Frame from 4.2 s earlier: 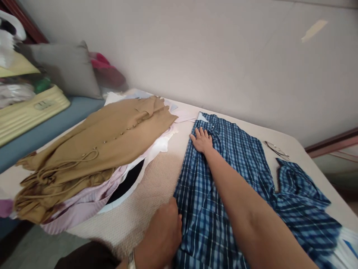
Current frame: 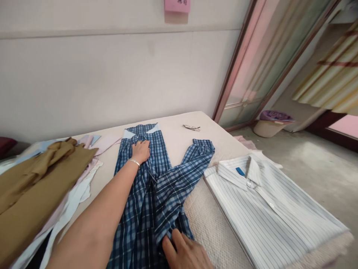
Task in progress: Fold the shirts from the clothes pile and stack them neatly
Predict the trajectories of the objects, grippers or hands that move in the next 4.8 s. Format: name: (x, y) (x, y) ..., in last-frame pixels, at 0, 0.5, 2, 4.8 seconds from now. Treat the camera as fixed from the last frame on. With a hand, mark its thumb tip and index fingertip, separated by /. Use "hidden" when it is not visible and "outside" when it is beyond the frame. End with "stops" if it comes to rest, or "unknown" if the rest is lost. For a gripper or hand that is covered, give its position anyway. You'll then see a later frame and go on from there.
blue plaid shirt: (151, 193) (146, 185) (147, 205) (140, 201)
left hand: (149, 148)/(152, 142) (206, 162)/(202, 160) (100, 198)/(101, 194) unknown
right hand: (171, 247)/(165, 244) (175, 249)/(169, 245) (207, 265)/(215, 257) outside/(202, 266)

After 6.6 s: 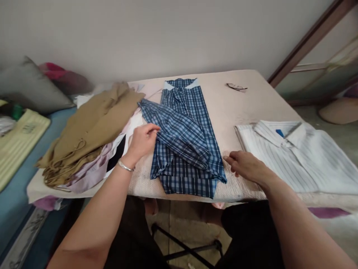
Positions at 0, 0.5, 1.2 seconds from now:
left hand: (156, 130)/(161, 129) (181, 163)/(187, 159) (179, 165)/(185, 162)
right hand: (227, 157)/(231, 167) (221, 171)/(230, 181) (221, 143)/(225, 153)

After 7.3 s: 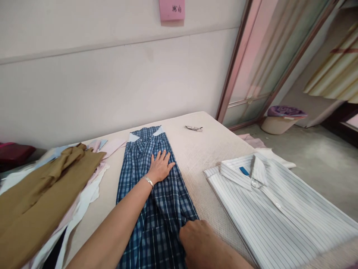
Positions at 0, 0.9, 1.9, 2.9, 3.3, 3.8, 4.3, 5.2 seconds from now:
blue plaid shirt: (157, 198) (154, 210) (149, 215) (149, 188) (155, 186) (158, 189) (156, 189) (153, 192)
left hand: (174, 162)/(170, 153) (181, 195)/(177, 178) outside/(196, 250) (153, 151)/(154, 146) (121, 149)/(121, 147) (124, 149)/(121, 149) (126, 149)/(124, 148) (129, 160)/(128, 154)
right hand: (189, 252)/(185, 246) (189, 201)/(191, 204) (178, 200)/(177, 206) (167, 191)/(172, 196) (158, 135)/(160, 132) (157, 132)/(160, 132) (156, 134)/(157, 131) (163, 157)/(167, 153)

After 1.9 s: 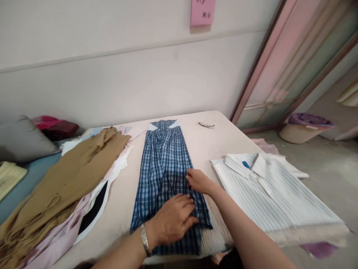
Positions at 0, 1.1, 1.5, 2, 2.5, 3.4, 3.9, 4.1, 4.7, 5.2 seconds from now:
blue plaid shirt: (166, 179) (165, 165) (168, 166) (169, 170) (169, 169) (167, 169) (163, 168) (165, 168) (169, 171) (167, 170)
left hand: (196, 216)/(198, 203) (171, 138)/(171, 134) (144, 134)/(144, 133) (146, 135)/(144, 134) (147, 135)/(146, 134) (150, 143)/(149, 139) (148, 140)/(148, 138) (150, 138)/(147, 137) (148, 143)/(148, 137) (158, 142)/(160, 139)
right hand: (188, 175)/(186, 179) (179, 169)/(183, 173) (174, 127)/(176, 125) (174, 124)/(175, 125) (172, 126)/(173, 124) (177, 144)/(181, 142) (160, 161)/(158, 160) (167, 140)/(171, 143) (180, 139)/(184, 139) (164, 144)/(162, 142)

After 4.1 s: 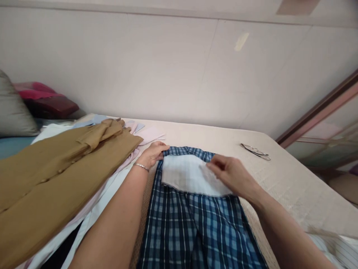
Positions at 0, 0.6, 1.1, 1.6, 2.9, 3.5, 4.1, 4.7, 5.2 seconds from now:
blue plaid shirt: (195, 220) (197, 222) (195, 223) (195, 224) (194, 227) (194, 227) (194, 228) (192, 229) (192, 239)
left hand: (170, 149)/(167, 147) (166, 156)/(168, 147) (183, 159)/(187, 156) (177, 164)/(185, 167) (185, 149)/(187, 150) (182, 150)/(189, 153) (185, 169)/(198, 168) (193, 160)/(191, 149) (191, 164)/(192, 153)
right hand: (207, 165)/(213, 173) (221, 164)/(226, 165) (194, 166)/(190, 162) (205, 163)/(202, 166) (200, 170)/(195, 171) (211, 160)/(207, 161) (200, 169)/(199, 171) (204, 166)/(204, 152) (202, 170)/(202, 156)

